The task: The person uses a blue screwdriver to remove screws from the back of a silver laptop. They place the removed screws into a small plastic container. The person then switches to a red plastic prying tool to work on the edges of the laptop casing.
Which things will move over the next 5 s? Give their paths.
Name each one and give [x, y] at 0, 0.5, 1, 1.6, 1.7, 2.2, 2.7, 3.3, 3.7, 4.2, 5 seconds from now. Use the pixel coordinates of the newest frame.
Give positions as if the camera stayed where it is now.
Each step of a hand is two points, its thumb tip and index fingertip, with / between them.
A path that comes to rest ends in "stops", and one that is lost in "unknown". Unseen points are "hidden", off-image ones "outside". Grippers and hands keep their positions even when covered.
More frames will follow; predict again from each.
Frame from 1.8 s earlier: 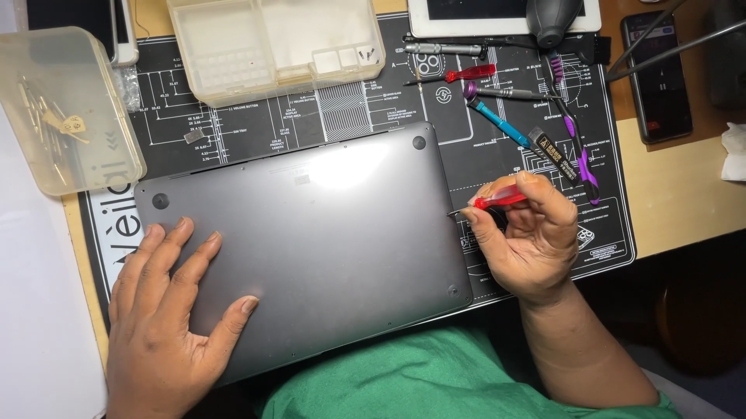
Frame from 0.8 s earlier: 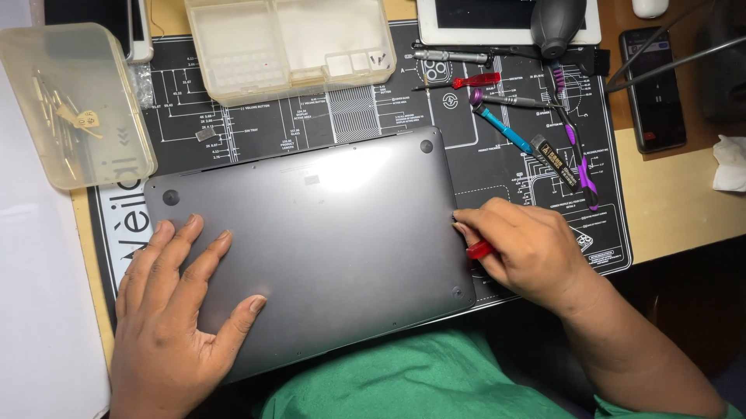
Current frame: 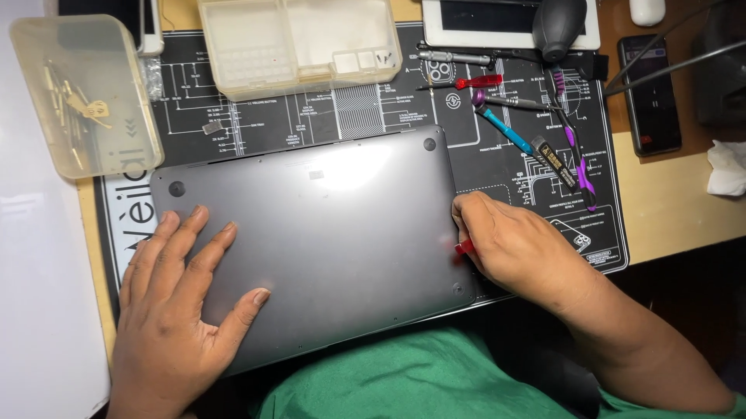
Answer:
red-handled screwdriver: [465, 248] [482, 248] [471, 242] [477, 248] [472, 252] [481, 251] [466, 247] [471, 161] [375, 61] [382, 59] [409, 47]
right hand: [472, 236]/[469, 228] [483, 235]/[468, 223] [485, 240]/[475, 228] [481, 241]/[466, 225] [487, 245]/[473, 236] [471, 232]/[461, 219] [476, 237]/[464, 221] [480, 152]/[468, 144] [394, 66]/[382, 45] [397, 63]/[380, 48] [401, 39]/[409, 32]

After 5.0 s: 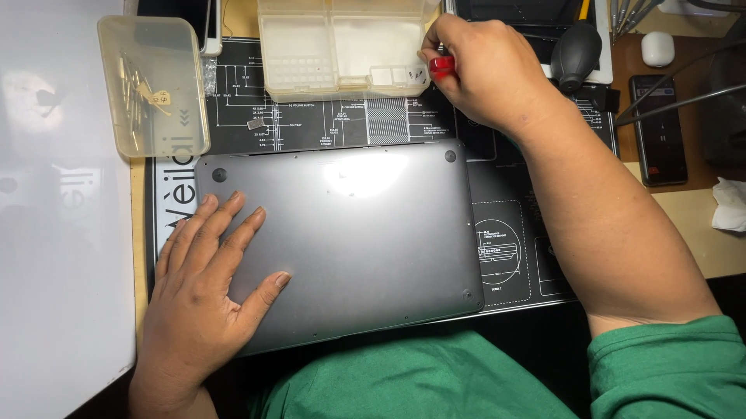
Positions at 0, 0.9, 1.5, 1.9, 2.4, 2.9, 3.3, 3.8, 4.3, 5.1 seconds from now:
red-handled screwdriver: [441, 66] [578, 285] [540, 317] [540, 323] [534, 337] [531, 340] [536, 339] [540, 333] stops
left hand: [283, 278]/[261, 215] [300, 301]/[275, 222] [301, 298]/[275, 223] [302, 299]/[277, 222] [304, 297]/[276, 222] [303, 298]/[277, 222] [301, 298]/[276, 221] [300, 297]/[276, 223] [301, 296]/[276, 222] [299, 286]/[267, 213]
right hand: [434, 59]/[442, 54] [567, 288]/[645, 275] [529, 321]/[581, 321] [529, 327]/[580, 331] [520, 337]/[561, 355] [514, 340]/[562, 365] [522, 338]/[557, 352] [528, 330]/[565, 337] [519, 337]/[554, 345] [524, 330]/[544, 339]

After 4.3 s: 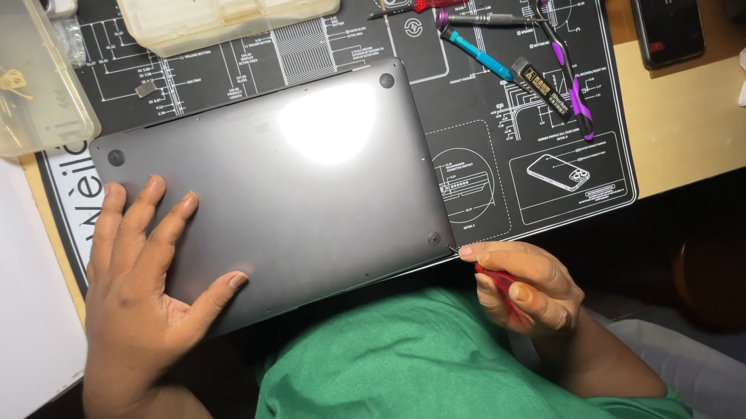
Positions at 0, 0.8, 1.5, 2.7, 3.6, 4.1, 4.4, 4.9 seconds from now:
right hand: [486, 283]/[513, 290] [487, 276]/[499, 286] [510, 284]/[523, 277] [476, 287]/[515, 298] [494, 268]/[527, 279] [481, 270]/[523, 294] [481, 272]/[519, 300] [479, 263]/[532, 288]

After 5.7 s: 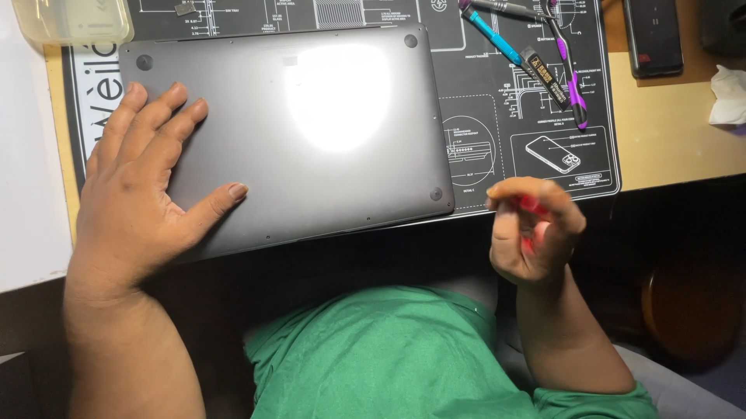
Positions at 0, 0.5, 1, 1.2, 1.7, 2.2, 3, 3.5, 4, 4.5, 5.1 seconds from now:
red-handled screwdriver: [528, 205] [467, 249] [460, 237] [460, 151] outside outside [431, 226] [405, 224] [388, 255] [391, 254] [384, 246]
left hand: [241, 190]/[203, 110] [241, 191]/[204, 109] [239, 190]/[200, 108] [235, 191]/[198, 104] [227, 188]/[192, 109] [224, 184]/[192, 110] [232, 183]/[196, 107] stops
right hand: [514, 203]/[548, 191] [460, 205]/[452, 202] [463, 204]/[458, 207] [464, 136]/[457, 118] outside outside [423, 229]/[463, 215] [402, 223]/[423, 214] [376, 251]/[384, 277] [381, 256]/[379, 271] [382, 282]/[385, 261]

